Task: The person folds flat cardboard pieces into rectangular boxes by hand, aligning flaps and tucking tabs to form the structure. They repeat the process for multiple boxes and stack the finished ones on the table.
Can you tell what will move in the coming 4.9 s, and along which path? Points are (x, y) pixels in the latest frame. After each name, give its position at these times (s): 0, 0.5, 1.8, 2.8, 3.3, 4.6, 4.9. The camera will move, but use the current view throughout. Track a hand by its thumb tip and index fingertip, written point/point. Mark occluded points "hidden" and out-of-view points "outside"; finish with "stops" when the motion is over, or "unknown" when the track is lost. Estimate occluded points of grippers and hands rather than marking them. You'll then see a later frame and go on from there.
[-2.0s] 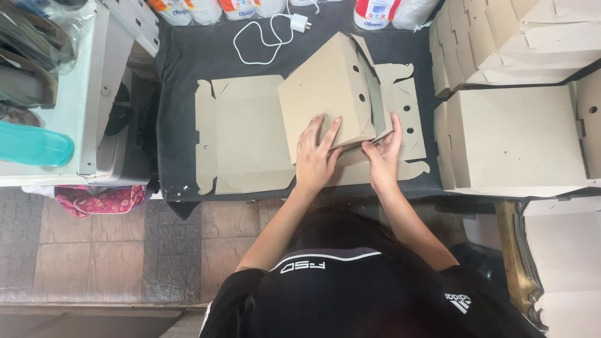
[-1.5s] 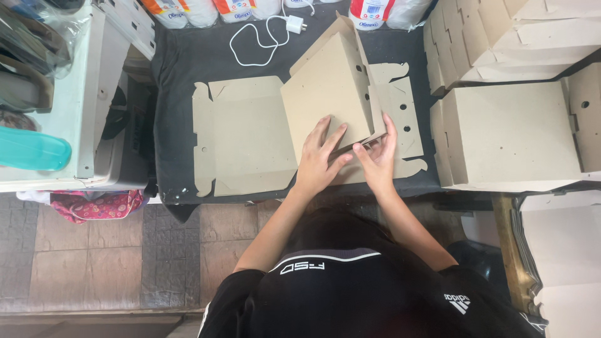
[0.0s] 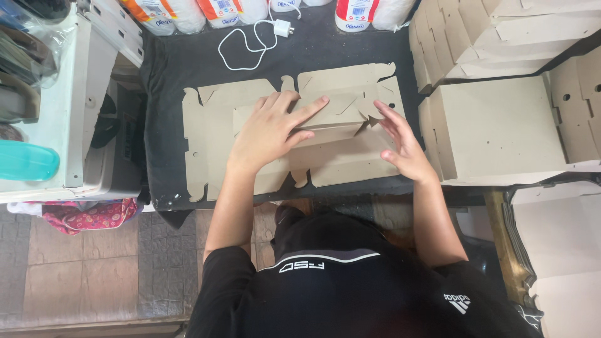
brown cardboard box: (315, 117) (313, 120) (316, 123) (321, 127) (322, 130) (317, 125) (315, 124)
left hand: (313, 133)/(324, 100) (318, 133)/(325, 102) (323, 130)/(325, 102) (334, 129)/(329, 104) (333, 139)/(333, 112) (343, 127)/(343, 110) (339, 125)/(340, 109)
right hand: (378, 157)/(380, 106) (360, 127)/(354, 116) (358, 126)/(356, 102) (364, 116)/(363, 95) (366, 124)/(361, 109) (360, 115)/(357, 98) (361, 116)/(357, 100)

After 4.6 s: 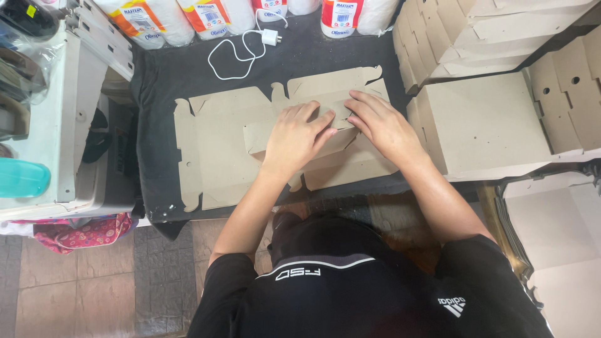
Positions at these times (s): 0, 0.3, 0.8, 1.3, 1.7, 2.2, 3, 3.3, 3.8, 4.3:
left hand: (333, 130)/(333, 114) (329, 129)/(330, 113) (331, 128)/(331, 113) (329, 124)/(330, 109) (327, 125)/(328, 109) (330, 125)/(332, 112) (330, 120)/(332, 108) (329, 120)/(332, 108) (330, 118)/(328, 107) (333, 117)/(328, 113)
right hand: (349, 118)/(345, 102) (350, 118)/(345, 104) (349, 116)/(343, 102) (351, 120)/(343, 99) (357, 116)/(348, 91) (355, 113)/(348, 93) (345, 109)/(339, 94) (344, 109)/(337, 93) (342, 106)/(336, 91) (344, 104)/(336, 87)

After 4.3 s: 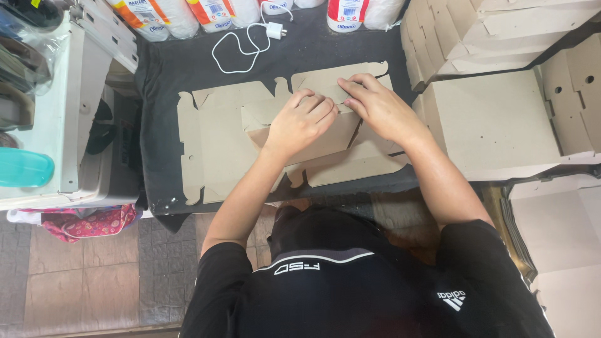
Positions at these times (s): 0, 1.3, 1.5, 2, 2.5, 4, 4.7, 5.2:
brown cardboard box: (307, 124) (307, 127) (308, 128) (307, 138) (310, 133) (316, 155) stops
left hand: (337, 112)/(332, 109) (336, 116)/(332, 113) (336, 117)/(334, 115) (340, 124)/(337, 125) (328, 119)/(329, 101) (332, 161)/(336, 116) (333, 158)/(335, 112) (329, 142)/(330, 110)
right hand: (348, 100)/(340, 82) (368, 102)/(353, 95) (373, 105)/(353, 98) (355, 124)/(343, 106) (369, 113)/(351, 93) (370, 131)/(364, 121) (351, 115)/(348, 93) (357, 116)/(351, 95)

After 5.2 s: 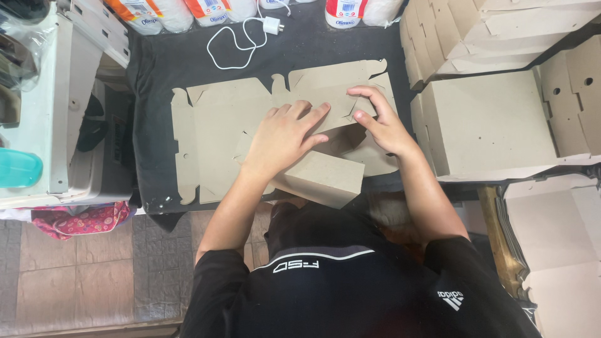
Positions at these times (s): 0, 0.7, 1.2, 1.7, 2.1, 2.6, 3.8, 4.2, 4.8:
brown cardboard box: (313, 150) (311, 149) (307, 143) (306, 141) (299, 120) (319, 92) (328, 98) (328, 106) (338, 106)
left hand: (327, 138)/(328, 106) (323, 133)/(323, 105) (316, 176)/(320, 118) (303, 157)/(302, 111) (275, 120)/(268, 81) (251, 107)/(236, 67) (292, 123)/(280, 96) (294, 120)/(274, 97) (294, 113)/(271, 72)
right hand: (354, 112)/(349, 90) (354, 114)/(345, 87) (354, 122)/(351, 86) (353, 142)/(347, 103) (356, 134)/(356, 87) (388, 120)/(390, 87) (392, 101)/(391, 74) (391, 94)/(398, 70) (386, 134)/(410, 84)

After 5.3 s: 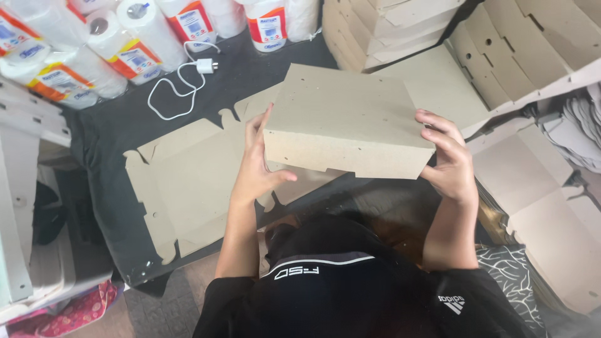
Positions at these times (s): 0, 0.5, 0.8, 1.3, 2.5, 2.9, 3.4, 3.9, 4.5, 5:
brown cardboard box: (346, 120) (426, 121) (439, 107) (438, 98) (438, 88) stops
die-cut cardboard box blank: (230, 174) (230, 174) (230, 174) (230, 174) (246, 161) stops
left hand: (301, 186)/(269, 107) (356, 135)/(356, 93) (367, 98)/(365, 80) (369, 100)/(364, 86) (338, 181)/(338, 160) (323, 154)/(326, 153) (304, 157)/(306, 156) (315, 177)/(323, 162) (326, 180)/(324, 166) (316, 176)/(310, 162)
right hand: (401, 163)/(420, 132) (454, 184)/(481, 167) (446, 164)/(457, 152) (423, 156)/(431, 137) (366, 158)/(368, 146) (358, 150)/(365, 134) (366, 121)/(356, 102) (337, 124)/(331, 105) (306, 136)/(315, 105) (302, 138)/(307, 107)

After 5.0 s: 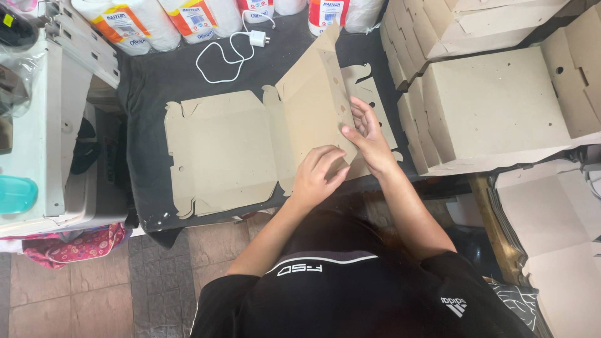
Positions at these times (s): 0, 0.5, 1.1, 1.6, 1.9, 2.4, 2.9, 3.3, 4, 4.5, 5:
die-cut cardboard box blank: (279, 136) (279, 137) (278, 137) (279, 136) (275, 132) (272, 139) (272, 134) (270, 135) (269, 137) stops
left hand: (348, 167)/(345, 152) (335, 154)/(333, 138) (333, 154)/(327, 135) (337, 157)/(335, 144) (325, 144)/(333, 138) (268, 67)/(260, 43) (274, 42)/(282, 36) (288, 86)/(283, 47) (287, 84)/(278, 69) (279, 78)/(276, 67) (274, 112)/(273, 95)
right hand: (343, 127)/(354, 98) (342, 129)/(348, 102) (341, 132)/(347, 106) (340, 142)/(356, 104) (334, 142)/(353, 106) (320, 167)/(331, 126) (313, 182)/(320, 144) (309, 187)/(323, 149) (299, 187)/(313, 149) (295, 188)/(311, 150) (306, 162)/(325, 130)

